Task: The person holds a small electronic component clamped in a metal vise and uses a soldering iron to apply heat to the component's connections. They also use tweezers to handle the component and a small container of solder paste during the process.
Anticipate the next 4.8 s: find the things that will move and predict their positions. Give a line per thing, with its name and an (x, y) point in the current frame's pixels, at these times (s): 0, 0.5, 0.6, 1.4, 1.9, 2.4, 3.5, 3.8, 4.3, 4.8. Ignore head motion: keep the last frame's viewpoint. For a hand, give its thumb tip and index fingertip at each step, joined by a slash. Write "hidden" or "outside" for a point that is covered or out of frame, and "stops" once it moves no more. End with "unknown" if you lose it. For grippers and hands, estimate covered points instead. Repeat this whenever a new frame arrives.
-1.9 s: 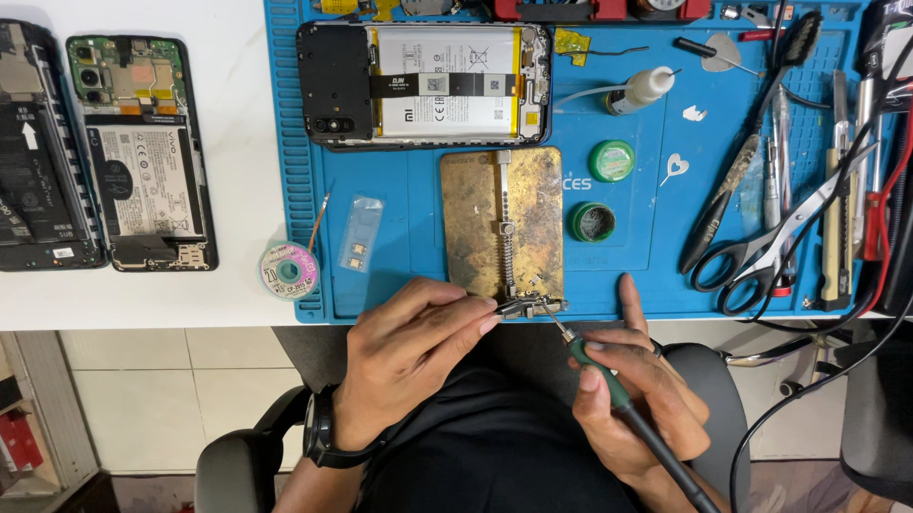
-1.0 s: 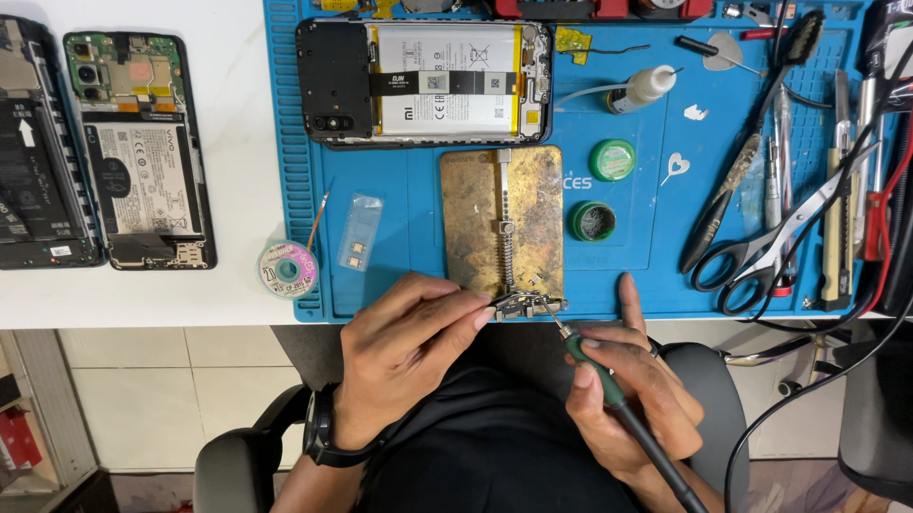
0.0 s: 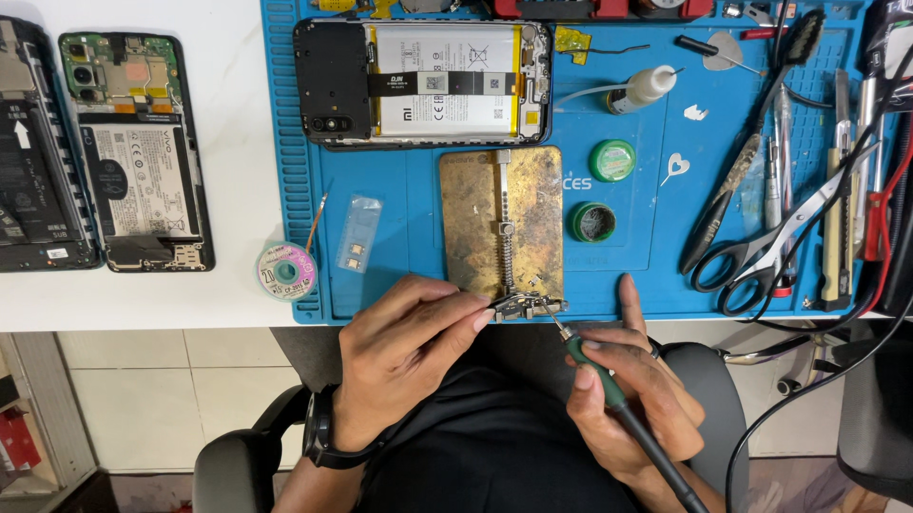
curved metal tweezers: (491, 305) (491, 306) (491, 306) (490, 306) (489, 307) (489, 306) (479, 305) (479, 306) (479, 306) (446, 289)
left hand: (482, 319)/(485, 304) (482, 319)/(484, 304) (484, 319)/(483, 304) (481, 319)/(483, 307) (482, 321)/(482, 305) (482, 319)/(482, 305) (473, 318)/(472, 304) (473, 319)/(471, 304) (472, 320)/(472, 303) (438, 303)/(437, 288)

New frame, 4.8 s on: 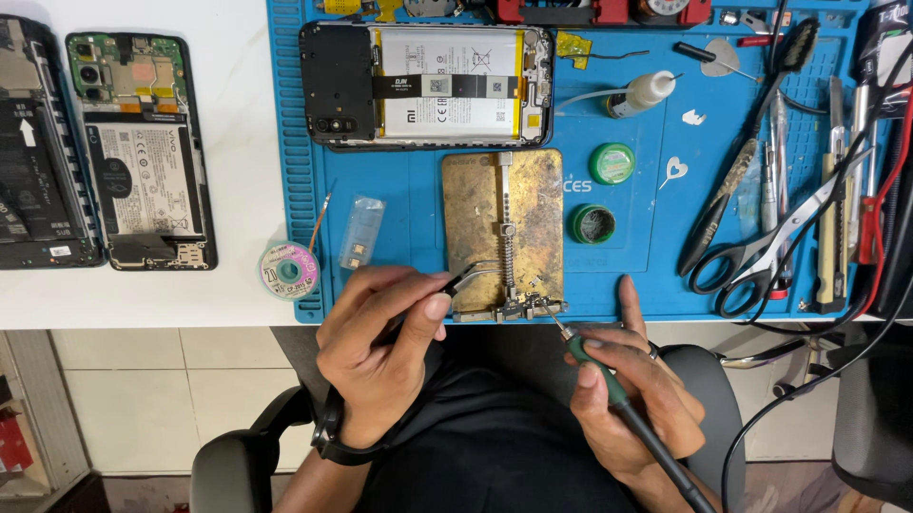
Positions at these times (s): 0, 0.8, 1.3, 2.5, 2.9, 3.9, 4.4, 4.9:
green-handled soldering iron: (626, 410) (624, 410) (632, 410) (789, 400) (703, 373) (783, 346) stops
curved metal tweezers: (448, 289) (455, 291) (455, 291) (306, 208) (306, 208) (322, 198) (568, 259) (555, 275)
left hand: (440, 302)/(439, 287) (450, 303)/(446, 287) (450, 300)/(446, 286) (358, 297)/(351, 275) (470, 342)/(444, 306) (345, 207)/(335, 191) (552, 271)/(566, 256) (564, 252)/(574, 248)
right hand: (589, 377)/(589, 357) (587, 377)/(589, 357) (596, 381)/(596, 358) (747, 363)/(776, 323) (660, 340)/(663, 310) (757, 308)/(774, 277) (755, 299)/(762, 267) (755, 299)/(759, 266)

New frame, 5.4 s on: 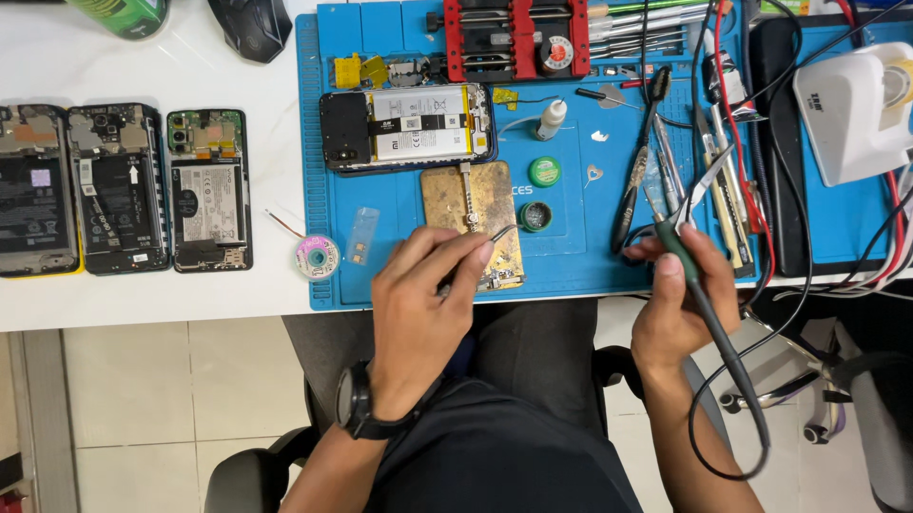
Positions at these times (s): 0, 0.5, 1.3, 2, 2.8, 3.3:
green-handled soldering iron: (699, 295) (596, 355) (574, 354) stops
curved metal tweezers: (485, 244) (471, 290) stops
left hand: (489, 254)/(494, 250) (472, 310)/(473, 295) (474, 302)/(473, 292) (467, 302)/(467, 293) stops
right hand: (675, 265)/(682, 239) (563, 334)/(564, 322) (540, 330)/(547, 323) (537, 331)/(545, 322) stops

